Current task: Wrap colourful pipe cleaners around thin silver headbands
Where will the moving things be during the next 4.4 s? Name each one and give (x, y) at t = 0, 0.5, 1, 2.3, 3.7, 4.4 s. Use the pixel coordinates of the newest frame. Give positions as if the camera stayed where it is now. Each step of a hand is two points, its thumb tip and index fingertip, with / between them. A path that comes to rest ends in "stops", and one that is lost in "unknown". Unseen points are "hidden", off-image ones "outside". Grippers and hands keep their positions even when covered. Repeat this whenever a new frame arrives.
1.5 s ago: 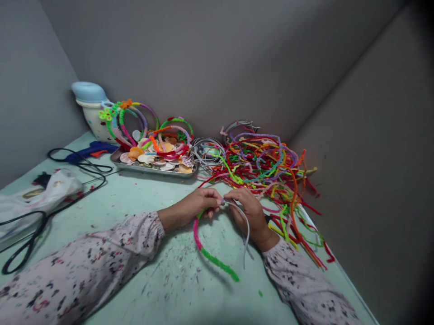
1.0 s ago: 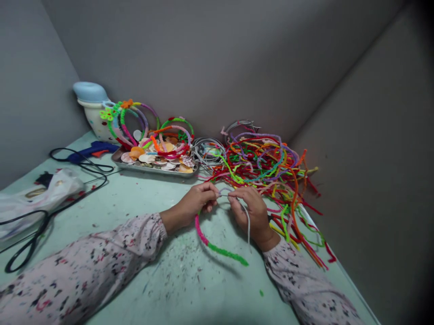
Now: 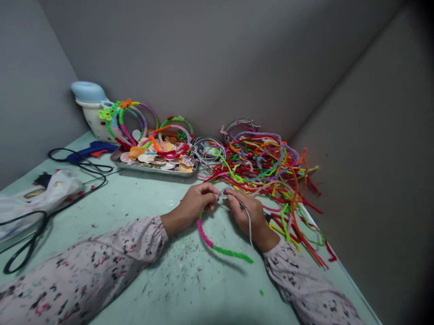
lavender pipe cleaner: (229, 189) (234, 176) (236, 180) (250, 182) (256, 201) (248, 224)
right hand: (231, 198)/(224, 193) (231, 199)/(228, 188) (230, 197)/(228, 204) stops

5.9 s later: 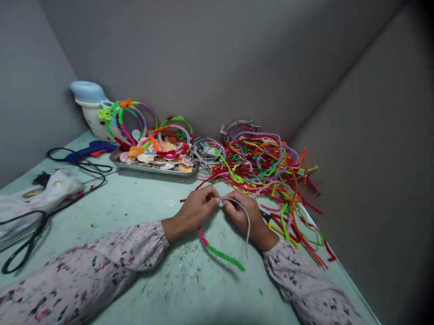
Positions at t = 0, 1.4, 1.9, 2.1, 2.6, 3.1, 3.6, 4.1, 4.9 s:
lavender pipe cleaner: (229, 203) (226, 204) (225, 204) (228, 200) (241, 197) (243, 194) stops
right hand: (226, 202)/(224, 203) (228, 209)/(222, 205) (227, 206)/(223, 203) (227, 203)/(225, 197) (241, 193)/(234, 192) (232, 198)/(225, 194) (228, 200)/(223, 194) stops

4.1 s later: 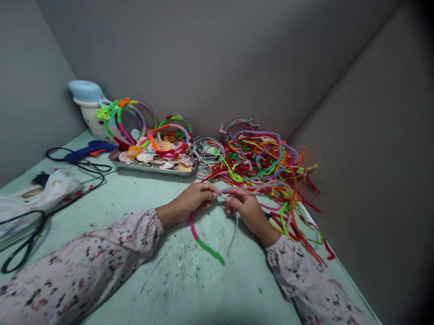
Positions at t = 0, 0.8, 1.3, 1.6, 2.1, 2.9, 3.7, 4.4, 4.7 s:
lavender pipe cleaner: (241, 190) (243, 190) (237, 196) (248, 202) (250, 215) (243, 226) (242, 226) (240, 225) (238, 226)

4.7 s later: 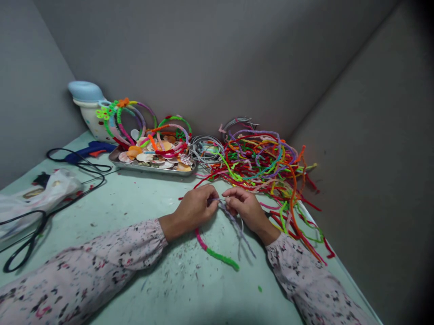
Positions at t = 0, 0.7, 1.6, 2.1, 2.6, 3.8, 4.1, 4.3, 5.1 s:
silver headband partly wrapped in green and pink: (219, 200) (220, 198) (220, 198) (219, 198) (218, 200) (214, 207) (213, 207) (214, 208) (219, 199)
lavender pipe cleaner: (237, 227) (235, 225) (237, 228) (238, 228) (230, 204) (224, 203) (224, 202) (225, 202) (231, 177)
left hand: (216, 201)/(218, 202) (219, 198)/(218, 200) (221, 198)/(220, 199) (220, 198)/(219, 200) (222, 199)/(218, 202) (219, 204)/(214, 208) (218, 206)/(218, 210) (218, 206)/(217, 210) (221, 200)/(219, 201)
right hand: (227, 200)/(224, 196) (229, 194)/(224, 193) (221, 201)/(221, 195) (222, 201)/(221, 199) (224, 202)/(221, 201) (225, 208)/(220, 205) (228, 204)/(223, 203) (228, 205)/(222, 202) (228, 201)/(225, 200)

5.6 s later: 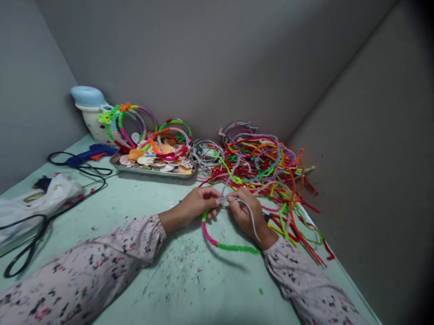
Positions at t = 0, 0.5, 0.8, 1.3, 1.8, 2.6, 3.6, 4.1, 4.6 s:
lavender pipe cleaner: (231, 175) (231, 176) (232, 176) (237, 183) (237, 184) (246, 186) (248, 217) (249, 217) (240, 221)

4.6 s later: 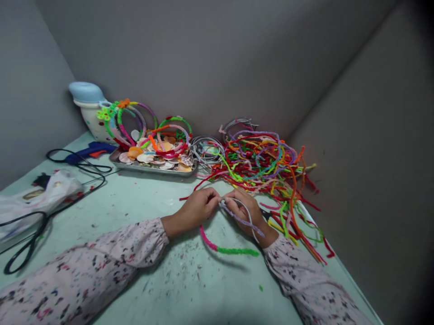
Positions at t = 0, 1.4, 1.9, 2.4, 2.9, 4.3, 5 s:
lavender pipe cleaner: (241, 220) (228, 201) (230, 198) (227, 199) (225, 201) (225, 196) (229, 188)

